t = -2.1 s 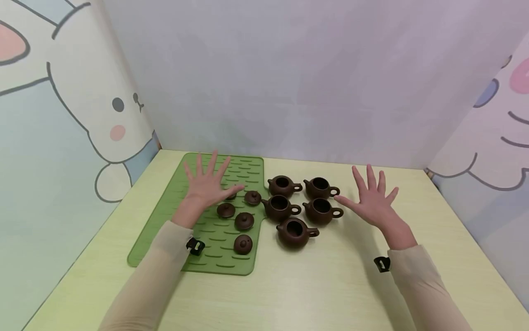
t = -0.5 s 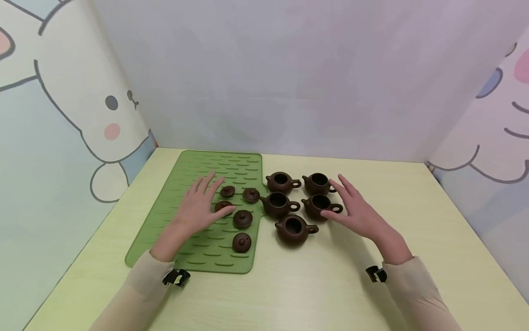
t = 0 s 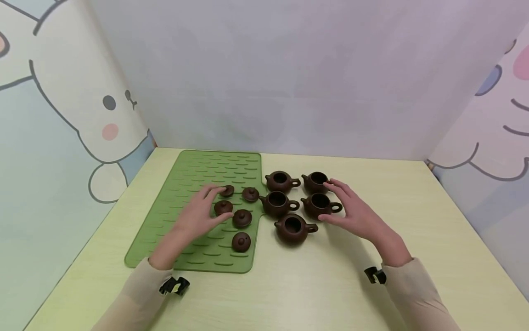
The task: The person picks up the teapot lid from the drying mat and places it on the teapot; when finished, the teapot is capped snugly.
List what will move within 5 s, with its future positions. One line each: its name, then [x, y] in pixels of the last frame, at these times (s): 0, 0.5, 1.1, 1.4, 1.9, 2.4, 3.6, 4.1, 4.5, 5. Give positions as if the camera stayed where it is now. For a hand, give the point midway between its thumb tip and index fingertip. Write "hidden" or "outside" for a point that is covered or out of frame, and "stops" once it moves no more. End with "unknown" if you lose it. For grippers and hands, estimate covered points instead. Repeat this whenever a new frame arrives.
brown clay teapot lid: [241, 242] [241, 242] [241, 242] [241, 242] [241, 242] [242, 242] [265, 226] [282, 223] [290, 223] [293, 225]
left hand: [226, 202] [229, 218] [237, 235] [239, 239] [240, 243] [241, 244] [265, 225] [281, 222] [289, 221] [293, 223]
right hand: [324, 201] [317, 206] [314, 211] [311, 217] [306, 227] stops

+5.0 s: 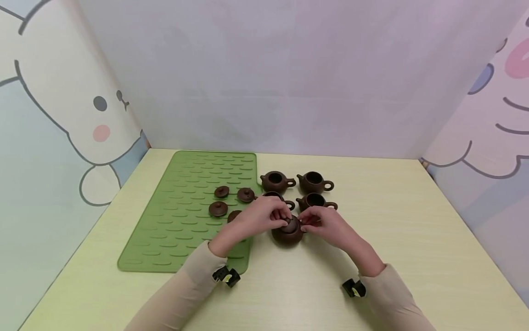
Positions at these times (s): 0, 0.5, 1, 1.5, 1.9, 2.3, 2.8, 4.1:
left hand: [288, 223] [288, 222] [274, 215] [258, 213] [249, 213] [242, 216] [238, 218] [237, 219]
right hand: [301, 227] [302, 227] [309, 220] [317, 213] [321, 210] [325, 207] [329, 203] [333, 205]

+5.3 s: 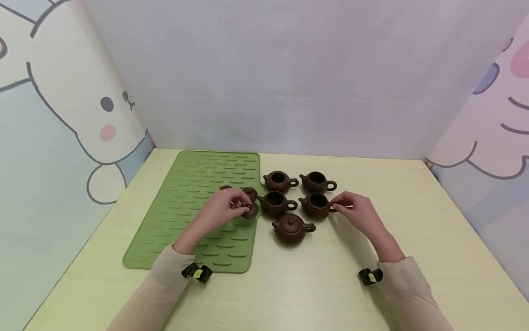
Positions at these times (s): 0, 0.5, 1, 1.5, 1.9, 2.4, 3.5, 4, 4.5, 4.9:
brown clay teapot lid: [250, 211] [267, 202] [291, 194] [311, 194] [316, 196] [317, 199] [315, 200] [315, 200] [315, 200] hidden
left hand: [249, 210] [267, 200] [292, 192] [313, 191] [318, 193] [321, 197] [305, 190] [288, 188] [264, 189] [246, 191]
right hand: [335, 206] [336, 206] [336, 206] [335, 206] [335, 206] [336, 206] [330, 196] [318, 196] [310, 196] [301, 199]

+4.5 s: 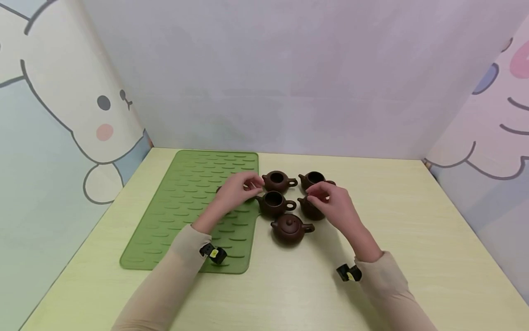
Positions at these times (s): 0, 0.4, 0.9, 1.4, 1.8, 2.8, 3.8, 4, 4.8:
brown clay teapot lid: [220, 209] [220, 209] [220, 209] [220, 209] [221, 208] [249, 193] [273, 195] stops
left hand: [262, 189] [244, 191] [227, 196] [221, 202] [220, 203] [249, 187] [274, 190] [276, 192] [268, 191]
right hand: [309, 197] [300, 200] [294, 204] stops

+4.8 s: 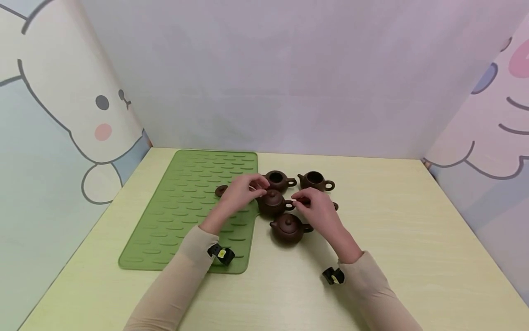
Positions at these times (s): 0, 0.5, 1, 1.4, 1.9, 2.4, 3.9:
brown clay teapot lid: [247, 195] [247, 195] [247, 195] [247, 195] [247, 195] [247, 194] [289, 168]
left hand: [267, 191] [257, 188] [251, 188] [250, 190] [249, 191] [248, 191] [291, 164]
right hand: [294, 203] [300, 197] [310, 192] [318, 188] [327, 180] stops

